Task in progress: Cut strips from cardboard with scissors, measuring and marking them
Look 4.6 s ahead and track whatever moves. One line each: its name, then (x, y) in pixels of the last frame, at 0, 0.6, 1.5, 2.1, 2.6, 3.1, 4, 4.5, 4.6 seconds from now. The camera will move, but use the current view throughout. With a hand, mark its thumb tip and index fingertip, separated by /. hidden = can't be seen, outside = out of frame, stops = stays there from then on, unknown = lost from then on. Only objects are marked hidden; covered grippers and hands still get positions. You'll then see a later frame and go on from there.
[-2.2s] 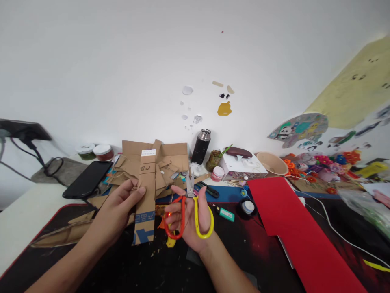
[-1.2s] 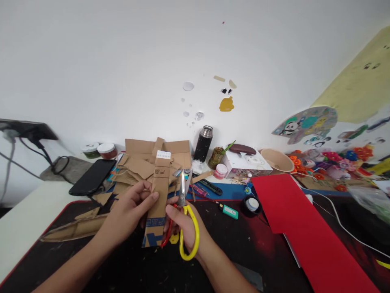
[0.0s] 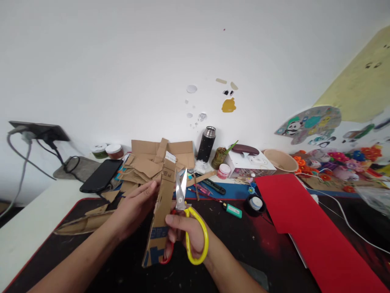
long brown cardboard strip: (163, 203) (162, 204) (170, 196) (171, 212) (171, 213) (166, 223) (168, 206) stops
scissors with red and yellow handles: (182, 215) (178, 217) (192, 210) (198, 205) (198, 205) (196, 206) stops
right hand: (166, 216)/(162, 216) (159, 219)/(157, 224) (179, 195)/(174, 201) (183, 191)/(184, 204) (183, 191)/(182, 206) (181, 194)/(178, 207) (180, 195)/(182, 200) (183, 193)/(182, 198) (183, 193)/(182, 199)

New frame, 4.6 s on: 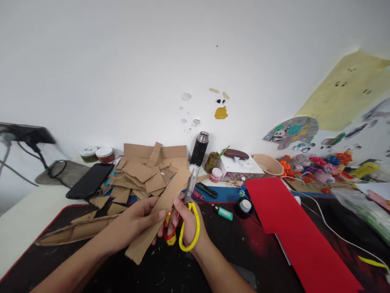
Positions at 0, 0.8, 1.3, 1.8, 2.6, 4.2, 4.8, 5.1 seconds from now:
long brown cardboard strip: (161, 211) (173, 203) (171, 189) (162, 184) (164, 182) (162, 181) (148, 180) (149, 190)
scissors with red and yellow handles: (188, 208) (196, 207) (203, 200) (204, 200) (203, 200) (200, 202) (182, 211) (187, 208)
left hand: (172, 217)/(168, 221) (170, 218)/(162, 222) (153, 192)/(144, 198) (142, 181)/(137, 189) (138, 177)/(136, 187) (139, 178)/(133, 181) (147, 181)/(143, 189) (150, 188)/(141, 195)
right hand: (176, 197)/(175, 203) (188, 187)/(186, 211) (199, 182)/(198, 199) (199, 182)/(200, 191) (200, 181)/(199, 198) (194, 184)/(194, 195) (168, 204)/(169, 213) (178, 196)/(169, 206)

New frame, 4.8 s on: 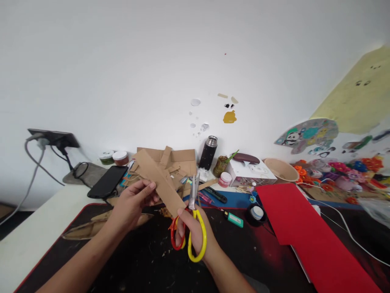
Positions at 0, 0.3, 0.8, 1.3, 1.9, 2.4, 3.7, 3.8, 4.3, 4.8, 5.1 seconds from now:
long brown cardboard strip: (160, 182) (161, 192) (177, 212) (174, 214) (172, 216) (171, 217) (168, 210) (161, 199) (117, 179) (134, 185) (154, 200)
scissors with red and yellow handles: (192, 215) (197, 211) (195, 215) (192, 217) (191, 218) (189, 220) (189, 219) (187, 221) (148, 286) outside outside
clear plastic ruler: (256, 285) (256, 285) (256, 285) (256, 285) (256, 285) (256, 285) (256, 285) (256, 285) (256, 285) (256, 285) (224, 275)
left hand: (159, 184)/(155, 191) (162, 190)/(153, 197) (176, 202)/(169, 209) (176, 200)/(168, 209) (171, 197)/(166, 205) (172, 202)/(166, 211) (173, 197)/(162, 208) (165, 189)/(155, 199) (119, 166)/(117, 171) (140, 179)/(135, 182) (165, 192)/(157, 193)
right hand: (178, 207)/(179, 215) (188, 199)/(179, 209) (177, 209)/(176, 213) (175, 209)/(174, 214) (175, 211)/(174, 218) (174, 214)/(172, 218) (174, 213)/(175, 216) (171, 216)/(172, 220) outside outside/(152, 288) (209, 285)/(215, 262)

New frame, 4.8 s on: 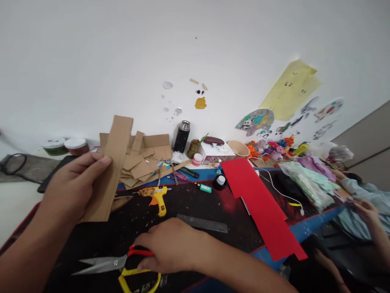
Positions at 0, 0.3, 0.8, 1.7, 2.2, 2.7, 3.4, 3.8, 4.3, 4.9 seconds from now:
long brown cardboard strip: (110, 167) (134, 179) (143, 187) (160, 192) (113, 163) (143, 174) (150, 182) stops
clear plastic ruler: (202, 223) (197, 221) (197, 231) (177, 205) (155, 169) (166, 172) (174, 177) stops
left hand: (116, 160)/(110, 165) (145, 169)/(135, 173) (153, 177)/(144, 178) (167, 193)/(166, 192) (124, 159)/(119, 159) (148, 170)/(143, 171) (159, 177)/(152, 178) stops
right hand: (132, 274)/(140, 249) (187, 233)/(191, 219) (199, 238)/(200, 232) (168, 207)/(176, 206) (171, 181)/(170, 192) (175, 166)/(172, 177) (177, 171)/(177, 182) stops

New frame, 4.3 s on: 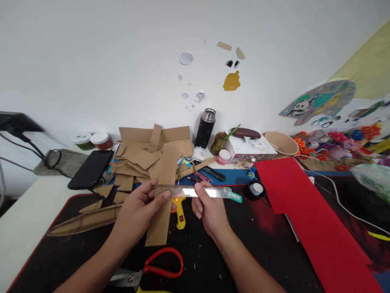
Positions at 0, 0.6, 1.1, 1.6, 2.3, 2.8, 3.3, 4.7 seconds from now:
long brown cardboard strip: (165, 193) (164, 194) (152, 188) (148, 188) (168, 230) (166, 226) (174, 216) (174, 220)
clear plastic ruler: (193, 192) (193, 192) (205, 207) (218, 263) (206, 265) stops
left hand: (174, 191)/(167, 187) (174, 192)/(166, 186) (165, 189)/(161, 179) (145, 171)/(161, 171) (177, 198)/(186, 218) (174, 197)/(185, 225) (180, 194)/(188, 213) (179, 195)/(188, 212)
right hand: (197, 182)/(198, 193) (196, 182)/(195, 193) (211, 197)/(203, 209) (206, 263)/(215, 272) (201, 210)/(195, 214) (183, 181)/(186, 192) (195, 179)/(196, 191) (195, 182)/(191, 194)

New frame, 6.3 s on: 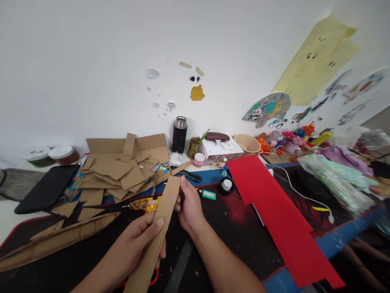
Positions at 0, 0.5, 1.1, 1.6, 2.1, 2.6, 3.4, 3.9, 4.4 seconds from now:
long brown cardboard strip: (157, 230) (146, 221) (138, 216) (136, 213) (121, 203) (125, 202) (113, 204) (100, 209) (117, 192)
left hand: (169, 216)/(164, 234) (160, 206)/(158, 223) (151, 200)/(148, 215) (145, 197)/(146, 209) (129, 188)/(126, 206) (120, 185)/(144, 189) (97, 186)/(132, 181) (77, 179)/(107, 177) (86, 173)/(97, 175)
right hand: (181, 175)/(176, 189) (159, 192)/(154, 205) (147, 205)/(145, 203) (142, 212)/(141, 203) (130, 227)/(129, 212) (130, 223)/(136, 235) (120, 236)/(132, 244) (117, 238)/(128, 244) (153, 196)/(158, 207)

